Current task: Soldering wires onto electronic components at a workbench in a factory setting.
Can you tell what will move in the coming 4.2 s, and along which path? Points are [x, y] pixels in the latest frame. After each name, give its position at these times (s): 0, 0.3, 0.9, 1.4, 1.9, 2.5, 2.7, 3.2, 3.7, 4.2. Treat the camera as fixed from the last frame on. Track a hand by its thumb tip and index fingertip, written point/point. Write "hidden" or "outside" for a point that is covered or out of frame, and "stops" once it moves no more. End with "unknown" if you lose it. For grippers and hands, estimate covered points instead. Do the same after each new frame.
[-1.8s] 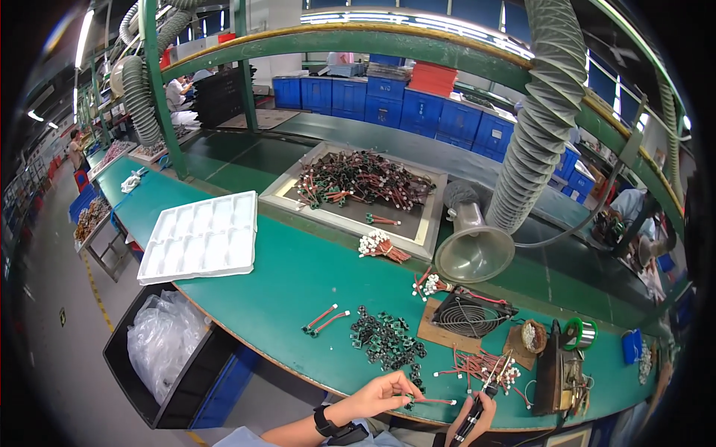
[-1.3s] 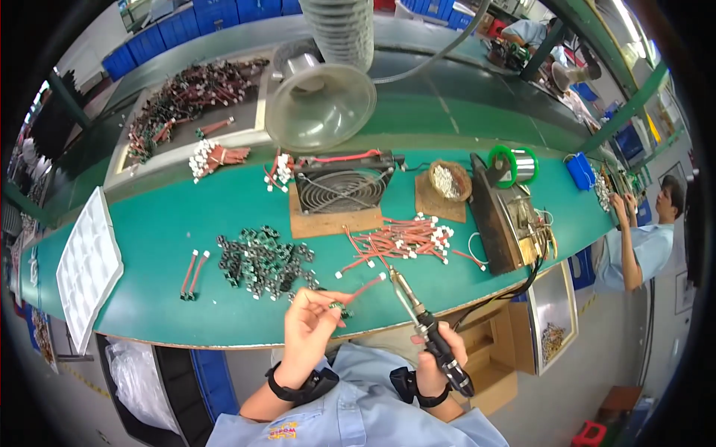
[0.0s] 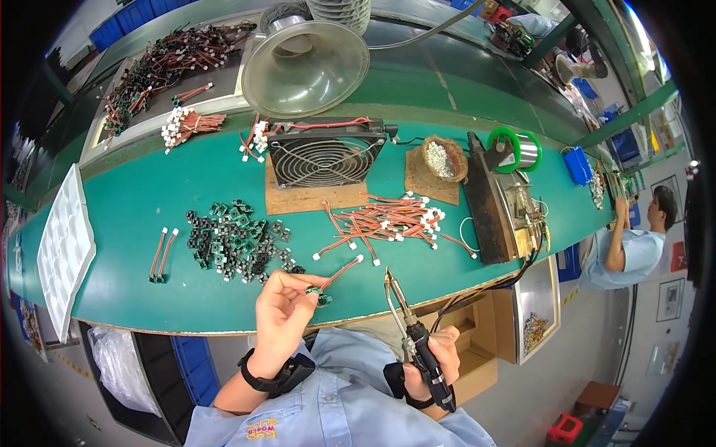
black soldering iron: [420, 341] [440, 330] [460, 264] [467, 262] [459, 271] [381, 355] stops
right hand: [399, 369]/[429, 338] [421, 347]/[448, 317] [445, 254]/[467, 232] [450, 254]/[475, 231] [437, 276]/[465, 247] [369, 372]/[385, 349] stops

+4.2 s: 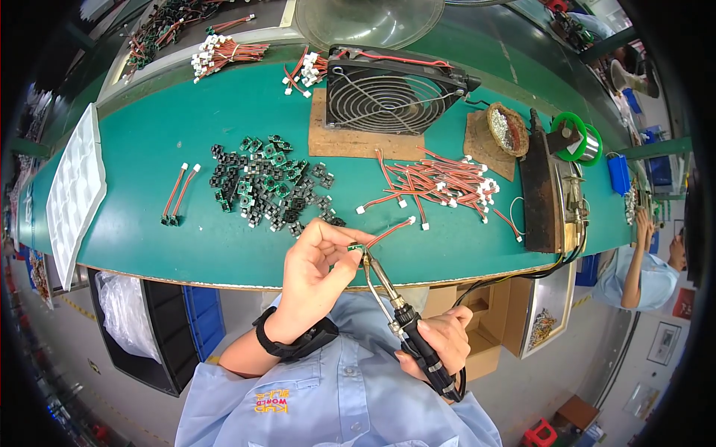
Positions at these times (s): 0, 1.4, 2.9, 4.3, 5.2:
black soldering iron: [411, 327] [431, 350] [413, 349] [502, 287] [473, 285]
small green circuit boards with red wires: [366, 247] [366, 262] [361, 265] [385, 290] [417, 295]
left hand: [358, 255]/[349, 247] [355, 269]/[343, 260] [354, 273]/[339, 267] [363, 296]/[371, 282] [399, 309]/[399, 301]
right hand: [394, 346]/[419, 324] [411, 373]/[441, 350] [393, 371]/[412, 354] [459, 297]/[492, 299] [426, 297]/[455, 298]

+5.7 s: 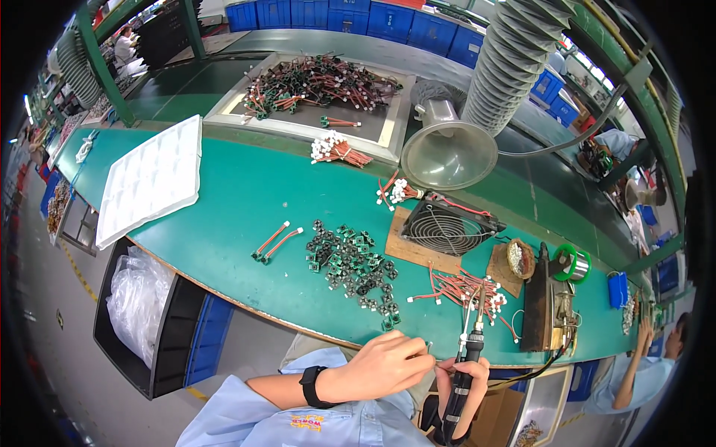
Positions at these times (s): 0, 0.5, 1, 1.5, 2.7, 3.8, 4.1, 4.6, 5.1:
black soldering iron: [470, 360] [472, 358] [471, 362] [476, 361] [498, 342] [490, 343] [491, 339] stops
small green circuit boards with red wires: [436, 362] [437, 360] [440, 365] [430, 361] [464, 327] [458, 326] stops
tied bundle of red wires with white plugs: hidden hidden hidden hidden hidden [268, 161] [268, 161] [268, 161] [277, 143]
left hand: [419, 371]/[425, 366] [418, 370]/[428, 364] [419, 374]/[431, 366] [421, 366]/[430, 354] [372, 321]/[375, 309] [260, 177]/[232, 158] unknown
right hand: [440, 368]/[457, 367] [437, 369]/[461, 367] [437, 369]/[460, 364] [437, 369]/[465, 369] [485, 331]/[501, 329] [477, 330]/[492, 330] stops

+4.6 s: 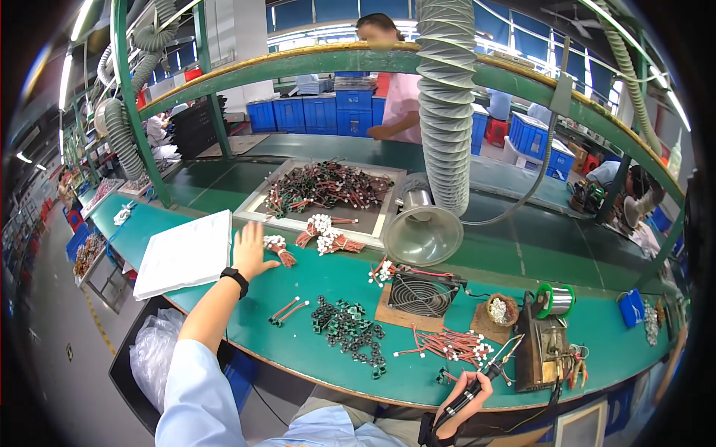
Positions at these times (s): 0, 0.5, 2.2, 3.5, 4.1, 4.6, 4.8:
black soldering iron: [477, 383] [476, 385] hidden [468, 384] [463, 391] [436, 388] [434, 387]
small green circuit boards with red wires: [446, 377] [444, 376] hidden [423, 387] [390, 392] stops
tied bundle of red wires with white plugs: [338, 242] [338, 242] [349, 269] [355, 251] stops
tied bundle of red wires with white plugs: [312, 229] [312, 229] [338, 273] [346, 268] stops
tied bundle of red wires with white plugs: [279, 249] [286, 236] [327, 280] stops
left hand: [275, 257]/[261, 225] [290, 248]/[293, 245] [344, 275]/[346, 245] [348, 412]/[358, 392] [381, 395]/[385, 387] [381, 387]/[389, 378] [381, 387]/[391, 378]

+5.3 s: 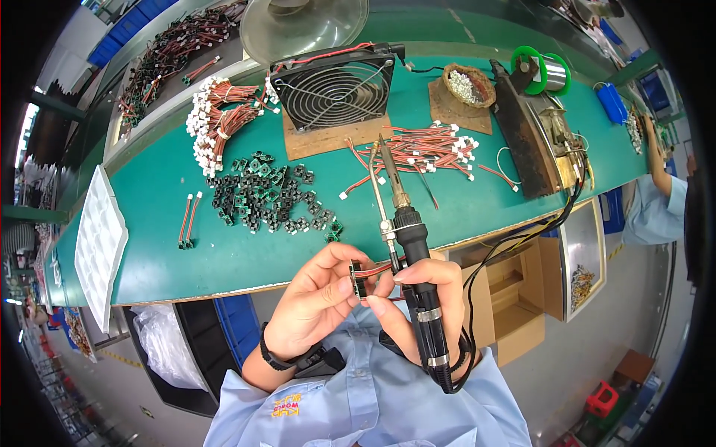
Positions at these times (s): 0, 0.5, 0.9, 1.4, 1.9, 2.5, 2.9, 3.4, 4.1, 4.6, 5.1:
black soldering iron: [415, 251] [411, 254] [408, 254] [409, 254] [410, 254] [412, 252] [412, 252] [413, 252] [424, 249] [440, 291] [414, 314]
small green circuit boards with red wires: [362, 278] [363, 284] [362, 285] [362, 285] [363, 285] [364, 285] [366, 285] [366, 287] [357, 290] [323, 233] [328, 234]
left hand: [344, 279]/[361, 256] [341, 287]/[364, 263] [342, 291]/[359, 261] [342, 293]/[359, 262] [344, 291]/[358, 261] [345, 289]/[359, 260] [347, 289]/[359, 258] [352, 292]/[360, 262] [351, 295]/[345, 284] [321, 242]/[312, 240] [325, 242]/[313, 240]
right hand: [373, 299]/[403, 274] [368, 304]/[395, 278] [369, 306]/[394, 280] [374, 304]/[399, 280] [374, 304]/[400, 280] [375, 304]/[402, 279] [374, 303]/[403, 277] [375, 305]/[405, 277] [372, 305]/[407, 265] [407, 335]/[452, 281] [399, 341]/[413, 314]

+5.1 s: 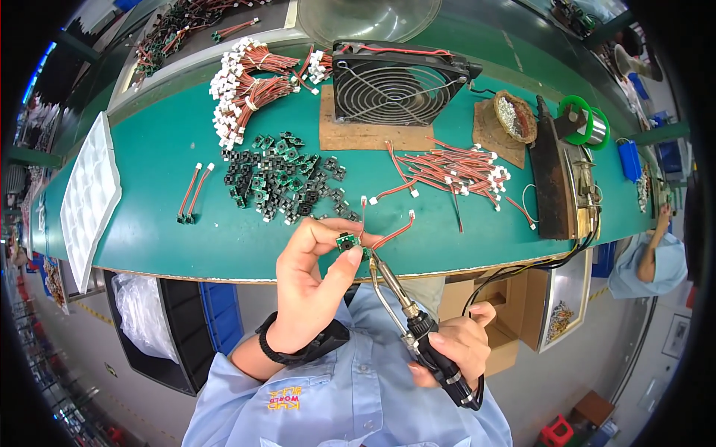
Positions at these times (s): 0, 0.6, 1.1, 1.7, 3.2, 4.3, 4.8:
black soldering iron: [426, 335] [427, 333] [428, 334] [428, 341] [435, 337] [451, 344] [494, 278]
small green circuit boards with red wires: [358, 242] [362, 245] [363, 245] [364, 251] [356, 242] [352, 247] [213, 220]
left hand: [353, 250]/[340, 247] [360, 255]/[342, 253] [360, 257]/[343, 253] [362, 260]/[344, 258] [352, 250]/[346, 248] [349, 255]/[344, 252] [208, 234]/[205, 222]
right hand: [405, 359]/[428, 337] [409, 362]/[434, 333] [406, 362]/[433, 333] [405, 365]/[428, 345] [420, 357]/[445, 339] [432, 369]/[459, 350] [470, 278]/[495, 263]

